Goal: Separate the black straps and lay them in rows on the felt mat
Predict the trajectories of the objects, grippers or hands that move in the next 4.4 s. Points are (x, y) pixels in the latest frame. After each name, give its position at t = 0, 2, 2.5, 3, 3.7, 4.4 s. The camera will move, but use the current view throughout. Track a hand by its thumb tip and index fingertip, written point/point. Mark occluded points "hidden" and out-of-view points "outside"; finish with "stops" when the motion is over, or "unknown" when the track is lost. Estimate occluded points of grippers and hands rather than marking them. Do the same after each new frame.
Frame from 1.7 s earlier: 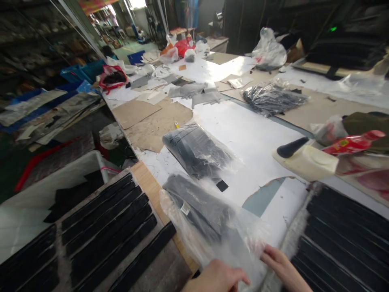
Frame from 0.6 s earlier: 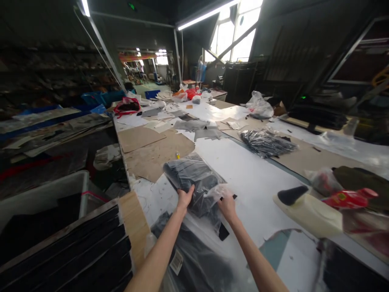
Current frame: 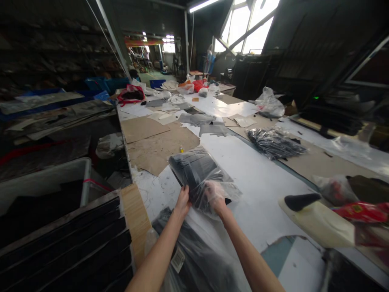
right hand: (206, 188)/(204, 184) (226, 263)/(225, 248) unknown

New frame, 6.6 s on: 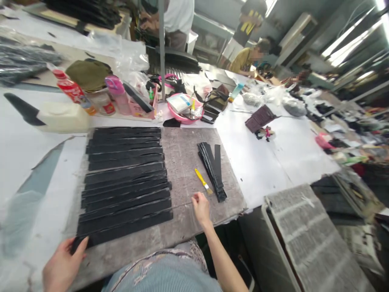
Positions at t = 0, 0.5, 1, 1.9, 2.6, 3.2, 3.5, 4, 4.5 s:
black strap: hidden hidden hidden (214, 176) (208, 193) (139, 234) (130, 236) (127, 237) (127, 237)
right hand: (193, 199)/(192, 197) (218, 178)/(221, 179) (217, 182)/(219, 186) (213, 194)/(216, 197) (202, 205)/(199, 203) (169, 222)/(171, 222) (165, 223)/(171, 226) (190, 205)/(194, 204) (192, 201)/(194, 199)

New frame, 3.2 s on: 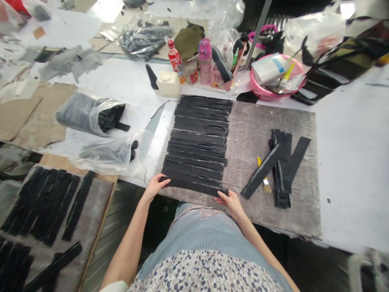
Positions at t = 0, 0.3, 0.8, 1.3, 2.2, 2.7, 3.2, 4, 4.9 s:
bundle of black straps: (283, 168) (283, 168) (283, 168) (283, 168) (283, 168) (283, 168) (283, 168) (284, 167) (300, 179)
black strap: (196, 187) (190, 184) (188, 184) (188, 184) (188, 184) (188, 184) (188, 184) hidden hidden
black strap: (261, 171) (261, 171) (264, 169) (263, 170) (189, 190) (182, 190) stops
left hand: (172, 180)/(168, 180) (167, 176)/(164, 177) (165, 177)/(158, 173) (231, 198)/(231, 192) (163, 187)/(162, 188) (159, 185)/(157, 188) (160, 184)/(157, 184) (225, 193)/(220, 196) (296, 190)/(288, 184)
right hand: (218, 192)/(219, 193) (213, 191)/(217, 196) (240, 190)/(245, 191) (245, 188)/(247, 187) (213, 195)/(215, 193) (210, 196)/(211, 198) (213, 197)/(217, 201) (285, 185)/(292, 184) (288, 196)/(284, 192)

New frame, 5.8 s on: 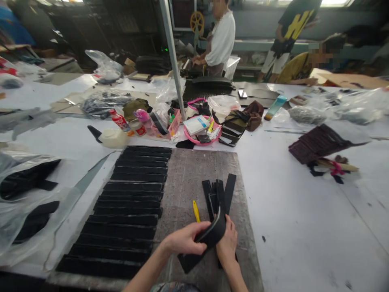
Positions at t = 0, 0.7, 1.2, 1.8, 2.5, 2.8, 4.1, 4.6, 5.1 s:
black strap: (208, 235) (198, 225) (196, 221) (202, 211) (202, 169) (199, 154) stops
black strap: hidden hidden hidden hidden hidden hidden (216, 208) (222, 211) (222, 224)
left hand: (206, 251)/(218, 241) (186, 243)/(193, 235) (181, 238)/(187, 234) (181, 222)/(176, 224) (178, 162)/(177, 162) (181, 148)/(179, 145) (214, 193)/(215, 200) (220, 201)/(218, 207) (220, 207)/(216, 211)
right hand: (220, 228)/(217, 217) (228, 203)/(218, 204) (217, 202)/(216, 203) (222, 202)/(223, 202) (224, 170)/(226, 173) (220, 157)/(222, 158) (219, 188)/(223, 193) (226, 197)/(229, 201) (226, 217)/(228, 219)

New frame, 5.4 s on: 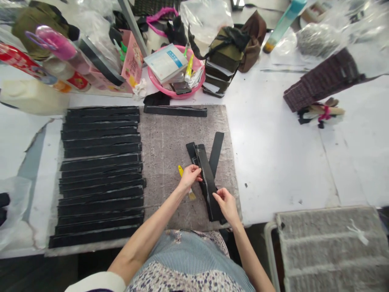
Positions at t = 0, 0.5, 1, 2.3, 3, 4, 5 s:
bundle of black straps: (208, 180) (208, 180) (208, 180) (208, 180) (208, 180) (208, 180) (205, 166)
black strap: (208, 182) (209, 186) (221, 182) (196, 148) (176, 119) stops
black strap: hidden hidden (203, 196) (225, 213) stops
black strap: hidden hidden hidden hidden hidden (206, 183) (215, 166)
left hand: (203, 168)/(200, 170) (208, 194)/(207, 195) (200, 207)/(201, 203) (174, 151)/(174, 154) (153, 125)/(149, 127) (195, 169)/(193, 169) (217, 188)/(218, 187)
right hand: (214, 193)/(217, 197) (213, 192)/(214, 198) (229, 189)/(230, 195) (208, 145)/(209, 137) (205, 124)/(211, 119) (200, 168)/(203, 168) (222, 143)/(227, 145)

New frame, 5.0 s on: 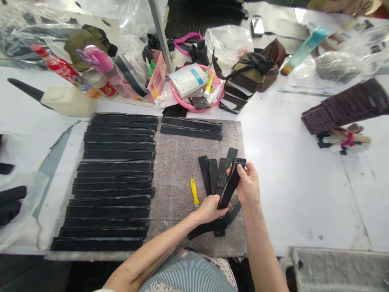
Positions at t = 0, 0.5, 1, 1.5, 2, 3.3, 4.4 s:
bundle of black straps: (216, 182) (218, 188) (218, 196) stops
black strap: (230, 187) (287, 185) (262, 186) (195, 144) (193, 142) stops
black strap: hidden hidden hidden hidden hidden (221, 201) (191, 147)
left hand: (228, 209)/(229, 208) (238, 230)/(238, 214) (212, 180)/(224, 176) (169, 141)/(166, 142) (168, 138)/(165, 136) (205, 196)/(208, 195) (177, 146)/(175, 149)
right hand: (242, 164)/(245, 166) (344, 169)/(351, 173) (304, 163)/(301, 166) (227, 146)/(229, 149) (222, 146)/(224, 146) (227, 198)/(229, 201) (219, 151)/(218, 147)

